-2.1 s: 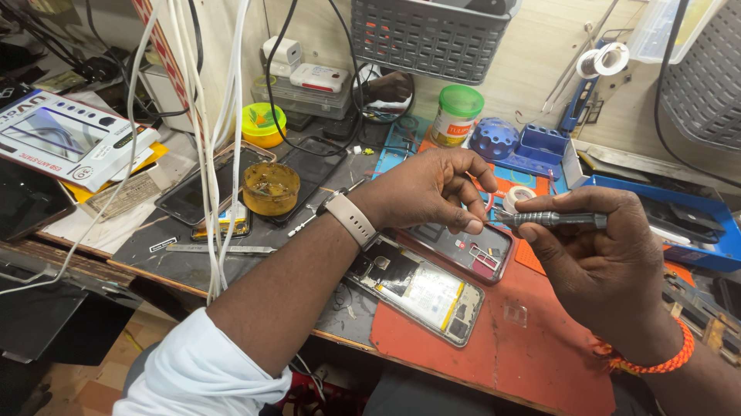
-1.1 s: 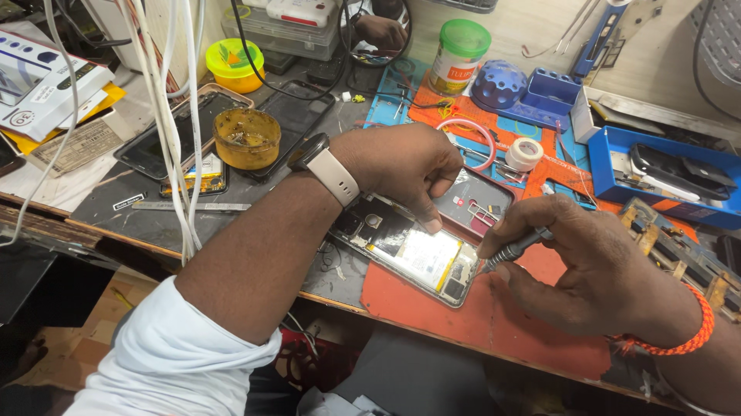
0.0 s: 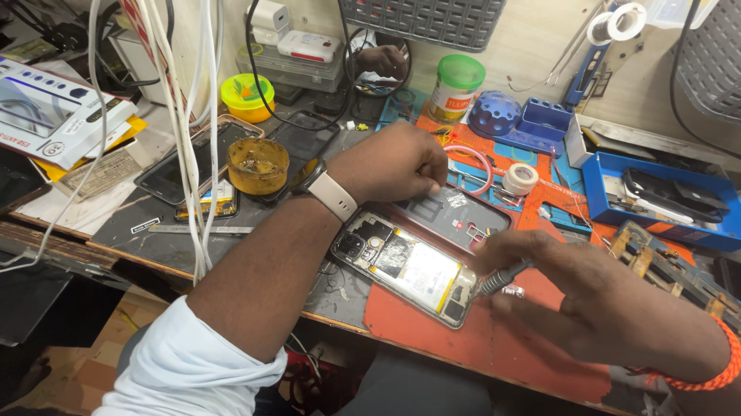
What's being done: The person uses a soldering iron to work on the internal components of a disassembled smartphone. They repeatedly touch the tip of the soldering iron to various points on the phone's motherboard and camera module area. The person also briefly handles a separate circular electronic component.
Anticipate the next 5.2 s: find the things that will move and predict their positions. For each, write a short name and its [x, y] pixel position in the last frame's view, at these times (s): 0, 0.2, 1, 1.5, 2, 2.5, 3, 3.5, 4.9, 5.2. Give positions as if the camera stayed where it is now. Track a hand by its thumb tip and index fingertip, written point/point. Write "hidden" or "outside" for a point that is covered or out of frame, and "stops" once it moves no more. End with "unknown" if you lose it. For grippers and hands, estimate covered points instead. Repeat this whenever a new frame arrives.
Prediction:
grey precision screwdriver: [499, 278] [500, 278] [500, 279] [511, 266] [549, 207] [544, 206] [508, 283] [495, 292] [487, 309] [488, 304]
left hand: [435, 197]/[438, 185] [435, 214]/[440, 203] [460, 193]/[455, 183] [459, 199]/[470, 181] [466, 211]/[479, 191] [464, 212]/[479, 192] [427, 254]/[418, 222] [423, 255]/[414, 222] [423, 256]/[413, 224] [428, 249]/[418, 220]
right hand: [502, 311]/[491, 254] [497, 312]/[492, 258] [491, 313]/[488, 260] [502, 289]/[502, 245] [530, 225]/[560, 190] [527, 225]/[557, 190] [497, 311]/[499, 260] [495, 323]/[489, 275] [477, 344]/[462, 284] [483, 343]/[472, 285]

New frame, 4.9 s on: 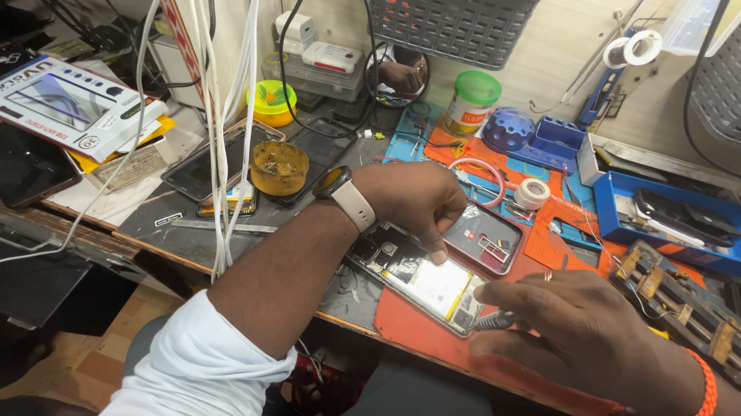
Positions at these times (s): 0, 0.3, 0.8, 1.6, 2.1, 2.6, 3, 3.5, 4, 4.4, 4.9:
grey precision screwdriver: [498, 320] [499, 315] [492, 326] [495, 320] [566, 234] [563, 229] [561, 231] [559, 232] [559, 232] [569, 226] [559, 229]
opened smartphone with exposed battery: [417, 276] [417, 276] [417, 276] [417, 276] [417, 276] [417, 276] [417, 276] [417, 276] [417, 276] [417, 276] [433, 281]
left hand: [434, 265]/[425, 233] [440, 258]/[430, 229] [448, 219]/[454, 214] [460, 209]/[464, 196] [475, 209]/[493, 180] [481, 214]/[501, 181] [482, 215]/[499, 182] [483, 214]/[499, 182] [483, 215]/[500, 183] [487, 184]/[491, 164] [424, 292]/[385, 230]
right hand: [486, 354]/[473, 294] [492, 353]/[482, 295] [487, 363]/[482, 308] [493, 356]/[483, 310] [535, 258]/[559, 222] [546, 243]/[582, 213] [542, 245]/[578, 215] [540, 245]/[576, 217] [540, 245]/[575, 219] [548, 241]/[590, 207] [542, 244]/[574, 209]

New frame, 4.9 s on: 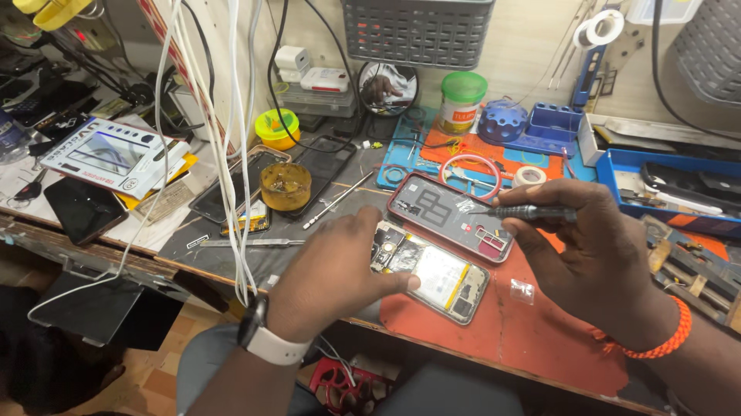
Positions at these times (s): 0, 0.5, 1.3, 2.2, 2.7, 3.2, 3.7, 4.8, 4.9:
grey precision screwdriver: [526, 211] [492, 242] [476, 260] [470, 254] [467, 251] [469, 254] [494, 196] [457, 250] [456, 253]
opened smartphone with exposed battery: [424, 273] [473, 316] [472, 313] [474, 317] stops
left hand: [411, 282]/[374, 229] [426, 305]/[421, 247] [422, 304]/[421, 262] [423, 309]/[424, 268] [423, 313]/[423, 273] [424, 317]/[422, 274] [426, 315]/[419, 271] [404, 288]/[396, 281] [404, 289]/[395, 282]
right hand: [514, 228]/[535, 191] [490, 264]/[494, 206] [471, 282]/[466, 226] [457, 279]/[450, 229] [460, 278]/[445, 218] [468, 273]/[461, 220] [486, 208]/[498, 183] [462, 267]/[466, 233] [459, 270]/[464, 236]

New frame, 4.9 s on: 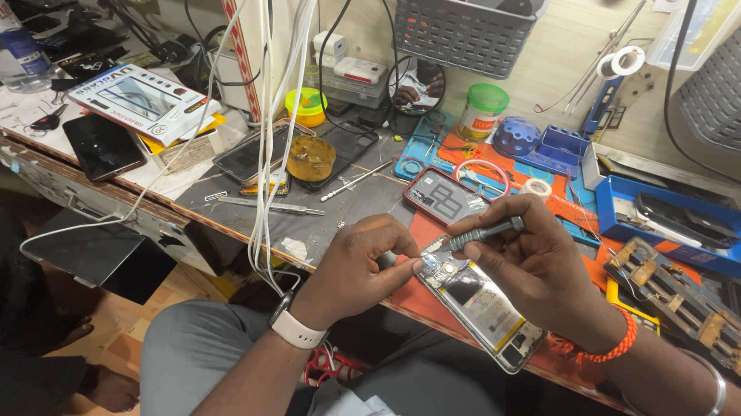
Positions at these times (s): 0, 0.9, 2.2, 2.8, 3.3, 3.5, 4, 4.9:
grey precision screwdriver: [472, 237] [470, 242] [474, 238] [458, 238] [455, 234] [458, 232] [461, 230] [478, 219]
left hand: [419, 265]/[411, 258] [418, 264]/[412, 258] [437, 297]/[422, 263] [438, 299]/[423, 264] [439, 296]/[419, 268] stops
right hand: [473, 253]/[482, 222] [468, 261]/[478, 228] [469, 251]/[477, 223] [449, 252]/[452, 204] [447, 253]/[446, 200] [447, 256]/[449, 195] [450, 253]/[448, 205] [468, 238]/[477, 192]

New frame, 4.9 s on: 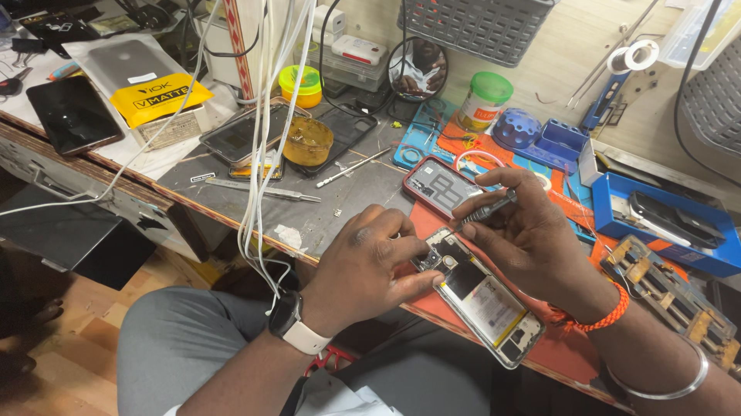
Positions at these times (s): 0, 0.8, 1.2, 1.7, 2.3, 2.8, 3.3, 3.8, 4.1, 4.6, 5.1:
grey precision screwdriver: [482, 213] [470, 229] [468, 234] [475, 229] [474, 224] [464, 219] [465, 215] [465, 217] [469, 216] [490, 200] [489, 199]
left hand: [437, 287]/[417, 260] [431, 264]/[415, 246] [421, 259]/[413, 250] [428, 275]/[412, 242] [430, 280]/[412, 255] [431, 278]/[422, 255] stops
right hand: [469, 232]/[481, 185] [464, 248]/[473, 201] [460, 256]/[469, 207] [463, 249]/[477, 204] [461, 243]/[473, 200] [455, 237]/[450, 188] [450, 235]/[447, 186] [453, 242]/[453, 192] [452, 237]/[453, 188] [473, 222]/[480, 176] [475, 217]/[483, 177]

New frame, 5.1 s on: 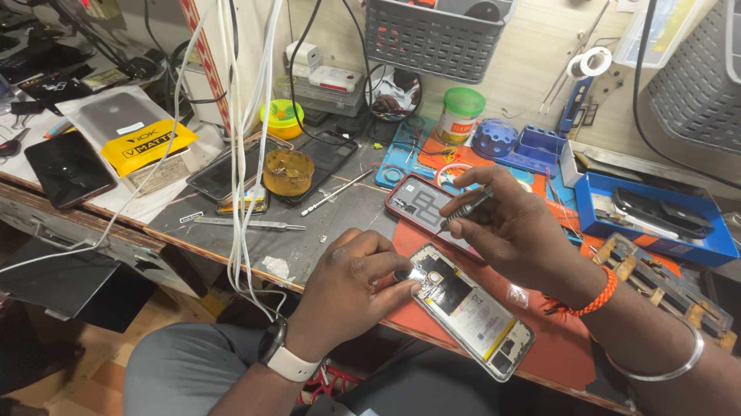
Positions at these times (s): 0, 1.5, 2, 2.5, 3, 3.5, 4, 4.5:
grey precision screwdriver: [465, 209] [457, 222] [454, 226] [450, 230] [469, 216] [461, 219] [456, 221] [450, 223]
left hand: [417, 291]/[405, 272] [414, 281]/[405, 256] [408, 276]/[400, 270] [408, 276]/[395, 267] [412, 285]/[394, 267] stops
right hand: [454, 228]/[457, 189] [448, 235]/[451, 196] [443, 242]/[445, 204] [440, 250]/[443, 207] [454, 231]/[462, 192] [449, 236]/[453, 196] [442, 244]/[440, 194] [441, 243]/[435, 194]

